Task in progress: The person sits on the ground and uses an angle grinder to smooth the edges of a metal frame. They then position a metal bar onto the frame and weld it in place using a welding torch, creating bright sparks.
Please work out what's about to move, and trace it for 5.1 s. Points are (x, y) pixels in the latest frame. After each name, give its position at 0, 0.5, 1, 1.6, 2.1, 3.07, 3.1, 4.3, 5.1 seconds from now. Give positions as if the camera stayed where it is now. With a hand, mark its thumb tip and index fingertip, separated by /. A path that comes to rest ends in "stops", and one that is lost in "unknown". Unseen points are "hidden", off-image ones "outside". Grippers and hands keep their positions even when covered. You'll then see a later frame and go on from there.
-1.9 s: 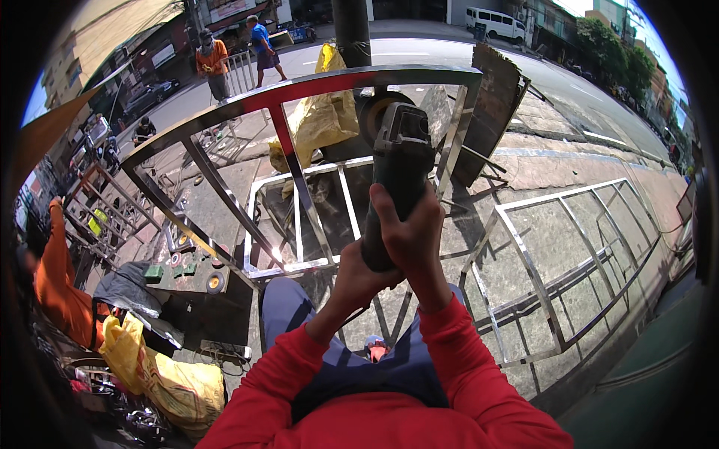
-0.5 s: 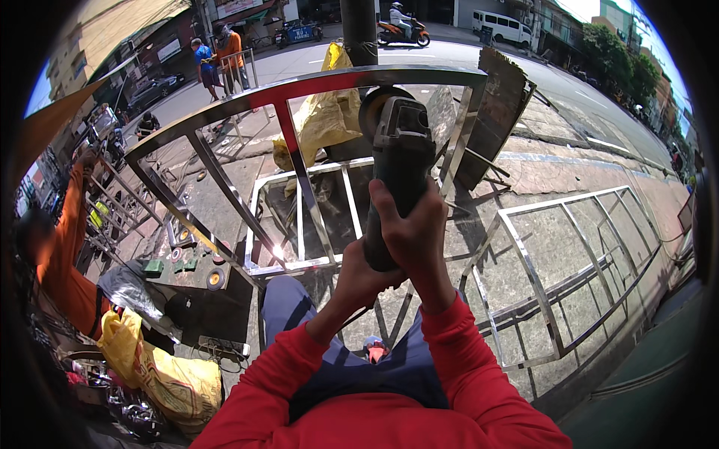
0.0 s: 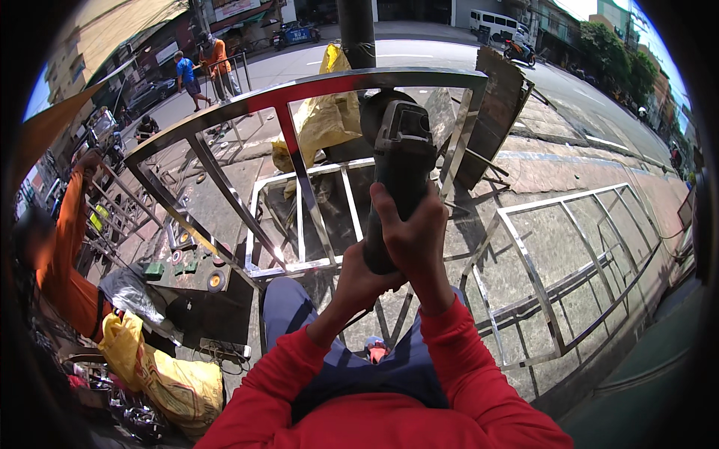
black angle grinder: (401, 171) (408, 171) (404, 182) (397, 171) (412, 189) (406, 176) (407, 175) (412, 187) (403, 181)
left hand: (407, 273)/(399, 256) (409, 272)/(398, 256) (406, 282)/(396, 265) (406, 278)/(396, 257) (416, 291)/(403, 262) (413, 284)/(403, 259) (413, 284)/(403, 259) (415, 292)/(402, 261) (411, 285)/(397, 255)
right hand: (378, 188)/(396, 183) (385, 185)/(401, 182) (378, 202)/(404, 189) (374, 195)/(394, 185) (385, 208)/(407, 196) (375, 197)/(399, 184) (375, 196)/(400, 183) (381, 208)/(408, 195) (373, 205)/(402, 190)

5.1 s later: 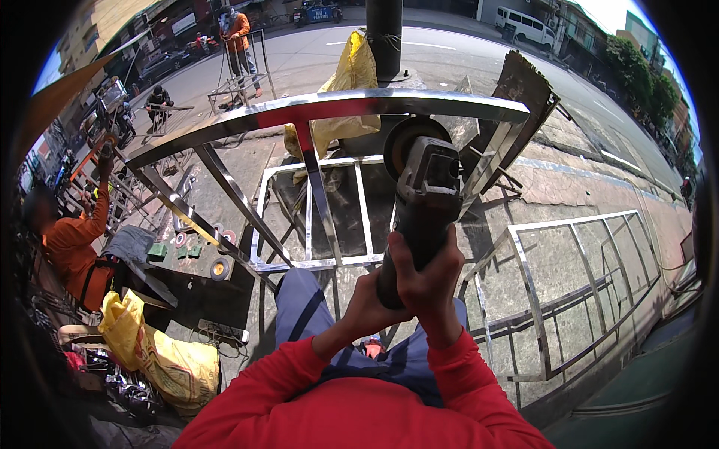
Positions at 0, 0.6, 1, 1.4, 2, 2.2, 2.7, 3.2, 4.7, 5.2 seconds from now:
black angle grinder: (424, 208) (434, 203) (415, 214) (355, 212) (342, 210) (342, 210) (347, 211) (347, 213) (343, 227) (346, 211)
left hand: (417, 311)/(407, 277) (421, 306)/(412, 269) (408, 314)/(400, 277) (373, 310)/(360, 278) (361, 310)/(346, 279) (361, 310)/(344, 279) (362, 310)/(348, 278) (362, 312)/(347, 279) (361, 324)/(348, 290) (363, 312)/(352, 281)
right hand: (392, 237)/(423, 221) (403, 232)/(429, 207) (381, 246)/(408, 218) (323, 254)/(349, 220) (307, 249)/(339, 219) (308, 250)/(338, 220) (311, 248)/(341, 215) (313, 247)/(340, 220) (311, 266)/(335, 233) (315, 245)/(342, 211)

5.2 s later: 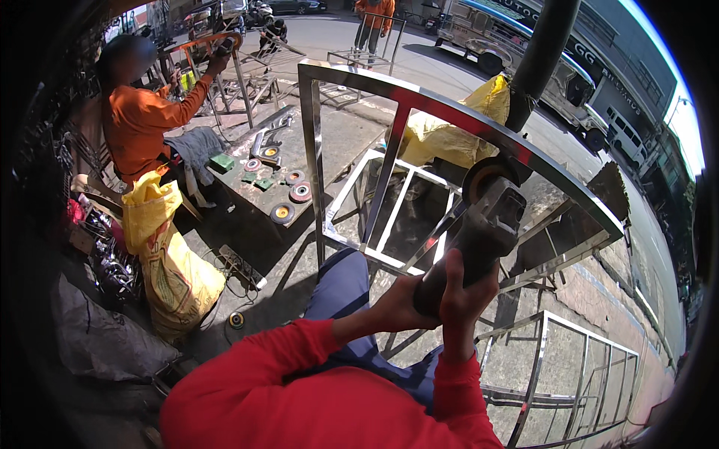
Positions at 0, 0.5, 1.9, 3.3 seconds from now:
black angle grinder: (479, 236) (429, 217) (396, 197) (383, 212)
left hand: (439, 323)/(439, 292) (412, 314)/(410, 282) (381, 289)/(375, 261) (383, 300)/(375, 283)
right hand: (451, 250)/(480, 235) (395, 241)/(427, 224) (369, 214)/(397, 202) (348, 237)/(385, 225)

